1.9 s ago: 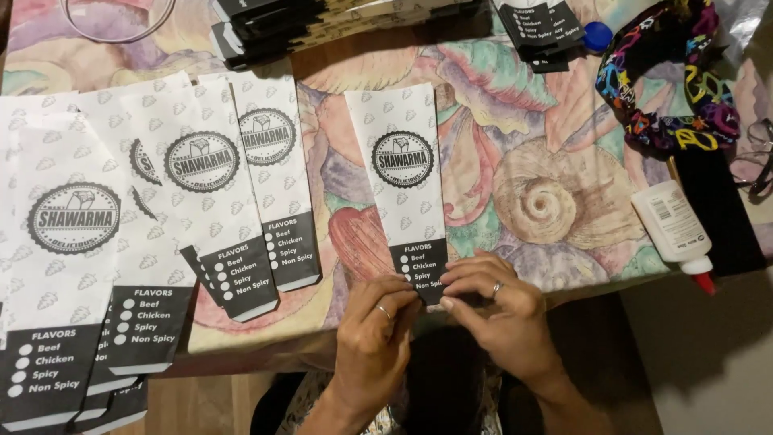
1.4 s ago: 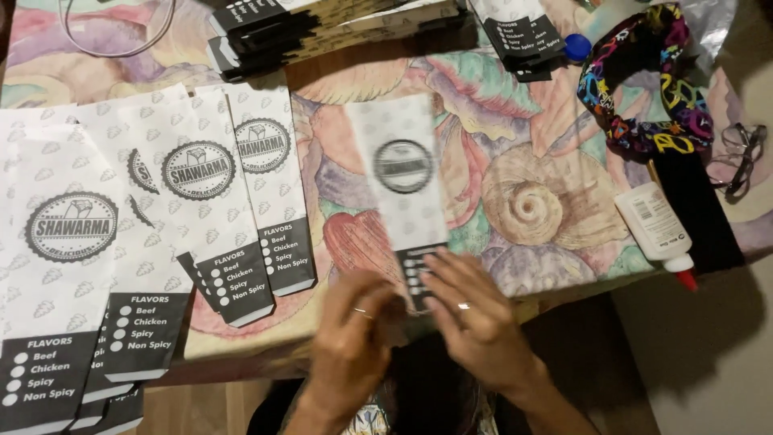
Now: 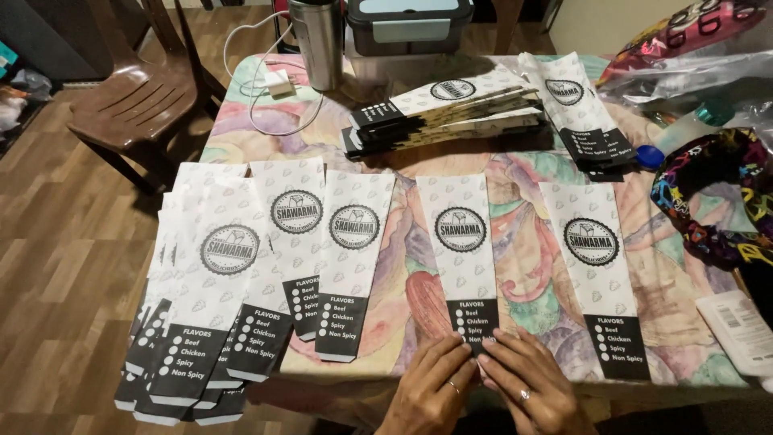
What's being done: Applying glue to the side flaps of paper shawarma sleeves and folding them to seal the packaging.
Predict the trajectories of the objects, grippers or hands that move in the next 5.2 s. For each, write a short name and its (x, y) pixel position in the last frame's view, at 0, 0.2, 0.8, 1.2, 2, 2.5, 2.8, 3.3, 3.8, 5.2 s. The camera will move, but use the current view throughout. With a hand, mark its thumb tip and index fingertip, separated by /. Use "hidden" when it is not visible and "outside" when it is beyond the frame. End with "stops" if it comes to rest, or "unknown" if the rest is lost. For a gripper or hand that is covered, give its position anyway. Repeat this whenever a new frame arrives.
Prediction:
shawarma paper sleeve: (597, 275) (597, 275) (597, 275) (597, 275) (599, 275) (632, 275) (638, 278) (635, 272) stops
shawarma paper sleeve: (464, 263) (467, 267) (471, 271) (472, 267) (484, 269) (574, 273) (577, 274) (582, 269) stops
shawarma paper sleeve: (350, 263) (350, 263) (350, 263) (350, 263) (350, 263) (350, 263) (350, 263) (359, 261) (460, 270) (479, 269)
left hand: (474, 375)/(474, 363) (470, 377)/(475, 368) (484, 369)/(476, 367) (469, 357)/(473, 355) (480, 372)/(497, 340) (581, 378)/(592, 343) (594, 374)/(600, 353) (376, 362)/(385, 308) (471, 370)/(475, 350) (464, 362)/(479, 352)
right hand: (489, 379)/(480, 358) (485, 381)/(490, 372) (497, 375)/(493, 369) (499, 360)/(501, 358) (613, 359)/(617, 341) (642, 360)/(649, 338) (654, 360)/(658, 342) (587, 368)/(582, 359) (495, 394)/(492, 367) (514, 363)/(502, 358)

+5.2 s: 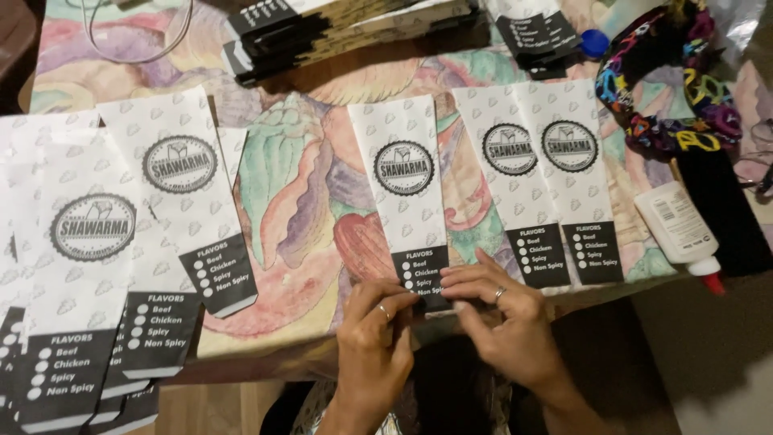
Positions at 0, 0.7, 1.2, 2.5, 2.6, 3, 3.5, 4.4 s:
shawarma paper sleeve: (408, 202) (439, 196) (472, 192) (465, 194) stops
shawarma paper sleeve: (192, 201) (192, 201) (192, 201) (373, 205) (373, 204) (373, 204) (387, 202) (406, 208)
shawarma paper sleeve: (165, 248) (165, 248) (165, 248) (165, 248) (165, 248) (165, 248) (165, 248) (208, 247)
left hand: (402, 307)/(416, 294) (460, 308)/(461, 275) (476, 303)/(491, 275) (391, 326)/(390, 312) (390, 321)/(387, 312) (391, 306)/(388, 297) (400, 313)/(401, 285) (239, 315)/(221, 282)
right hand: (455, 298)/(442, 296) (534, 286)/(543, 263) (547, 284)/(549, 266) (419, 321)/(408, 312) (413, 317)/(409, 311) (400, 308)/(406, 299) (483, 289)/(484, 268) (430, 315)/(420, 293)

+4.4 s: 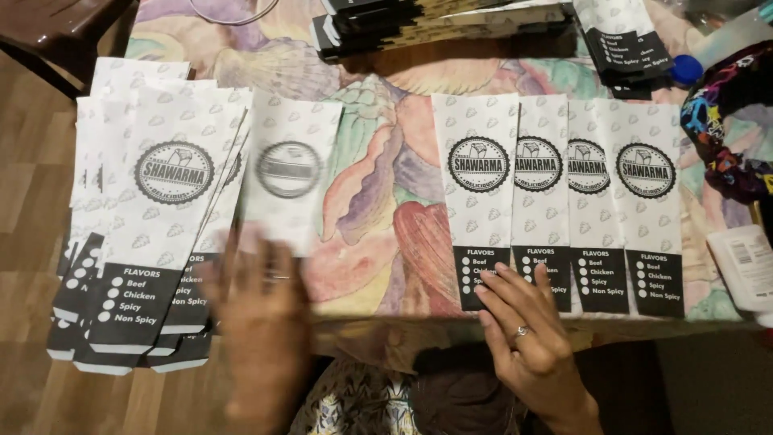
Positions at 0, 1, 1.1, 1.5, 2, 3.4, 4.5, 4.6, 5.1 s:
shawarma paper sleeve: (284, 208) (422, 200) stops
shawarma paper sleeve: (162, 215) (162, 215) (162, 215) (162, 215) (162, 215) (162, 215) (162, 215) (162, 215) (182, 239)
left hand: (294, 279)/(283, 245) (422, 321)/(422, 306) (423, 318)/(422, 304) (424, 310)/(419, 304) (432, 304)/(417, 299) (401, 256)/(382, 216) (359, 306)/(353, 293) (341, 309)/(352, 292) (222, 284)/(191, 232)
right hand: (481, 313)/(476, 289) (429, 330)/(439, 307) (430, 327)/(438, 304) (438, 310)/(444, 310) (438, 303)/(445, 311) (437, 314)/(425, 287) (378, 308)/(379, 308) (377, 308)/(378, 308) (381, 314)/(367, 296)

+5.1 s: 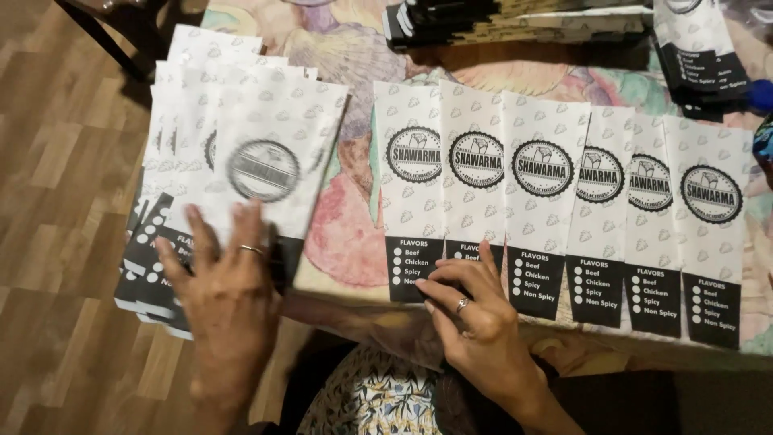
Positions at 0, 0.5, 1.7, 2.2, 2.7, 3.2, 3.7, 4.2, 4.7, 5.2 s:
shawarma paper sleeve: (251, 208) (329, 197) (350, 184) (362, 185) (362, 185) (362, 185) (362, 185) (366, 186) (370, 187) (401, 185)
shawarma paper sleeve: hidden (371, 189) (309, 194) (305, 179) (302, 179) (312, 181) stops
shawarma paper sleeve: hidden (254, 210) (255, 212) (201, 208) (201, 208) (201, 208) (201, 208) (201, 208) (201, 208) hidden
left hand: (274, 257)/(254, 203) (339, 242)/(323, 189) (331, 289)/(319, 238) (298, 281)/(290, 258) (278, 291)/(284, 282) (289, 282)/(289, 273) (300, 291)/(300, 276) (347, 310)/(354, 292) (339, 300)/(353, 284) (383, 324)/(391, 307)
right hand: (427, 305)/(418, 285) (430, 308)/(418, 283) (360, 307)/(354, 276) (340, 304)/(335, 278) (306, 293)/(305, 283) (319, 286)/(318, 281) (381, 287)/(381, 273) (368, 308)/(370, 298) (379, 294)/(378, 294) (696, 291)/(697, 287)

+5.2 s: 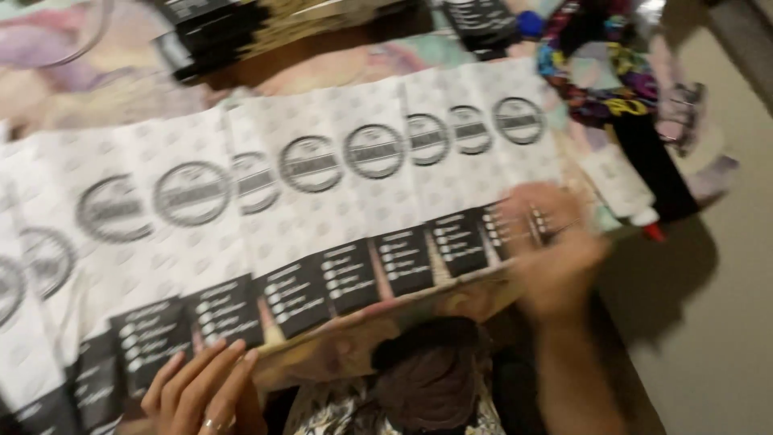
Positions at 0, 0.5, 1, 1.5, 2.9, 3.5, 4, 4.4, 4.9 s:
white glue bottle with red tip: (621, 187) (591, 196) (669, 214) (641, 221) (612, 227) (639, 223) (612, 233) (571, 237) (567, 239)
left hand: (246, 373)/(252, 350) (523, 231)/(530, 225) (546, 236)/(537, 207) (542, 246)/(534, 208) (543, 240)/(535, 212) (508, 226)/(536, 208) (488, 243)/(484, 231) (487, 251)/(483, 231) (498, 255)/(485, 231)
right hand: (514, 203)/(515, 199) (570, 213)/(604, 184) (630, 231)/(673, 215) (613, 233)/(658, 224) (586, 242)/(635, 235) (622, 232)/(665, 223) (592, 248)/(633, 232) (531, 257)/(570, 238) (540, 258)/(576, 244)

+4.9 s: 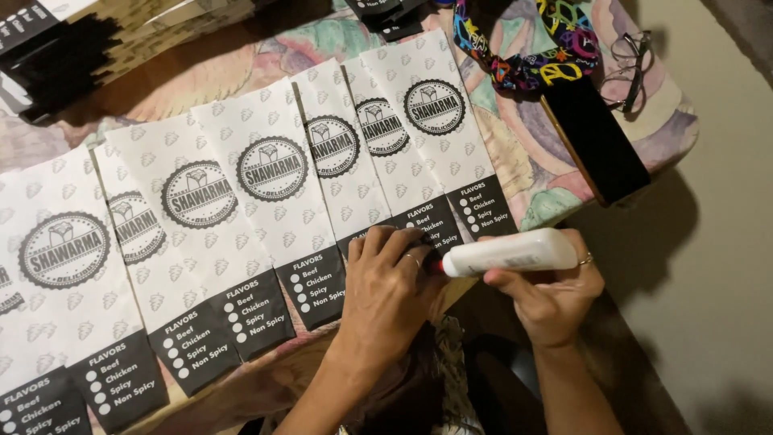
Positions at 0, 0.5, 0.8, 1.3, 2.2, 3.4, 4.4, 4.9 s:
white glue bottle with red tip: (507, 254) (525, 247) (529, 243) (543, 237) (442, 270) (453, 269) (382, 305) (390, 305)
left hand: (445, 271)/(427, 248) (429, 254)/(428, 245) (416, 257)/(426, 247) (419, 267)/(427, 250) (381, 299)/(374, 267) (361, 288)/(373, 269) (342, 331)/(327, 292) (345, 331)/(328, 292)
right hand: (489, 271)/(527, 250) (509, 258)/(549, 242) (511, 254)/(554, 237) (532, 243)/(569, 227) (418, 301)/(453, 261) (434, 288)/(474, 261) (354, 341)/(390, 295) (363, 338)/(395, 293)

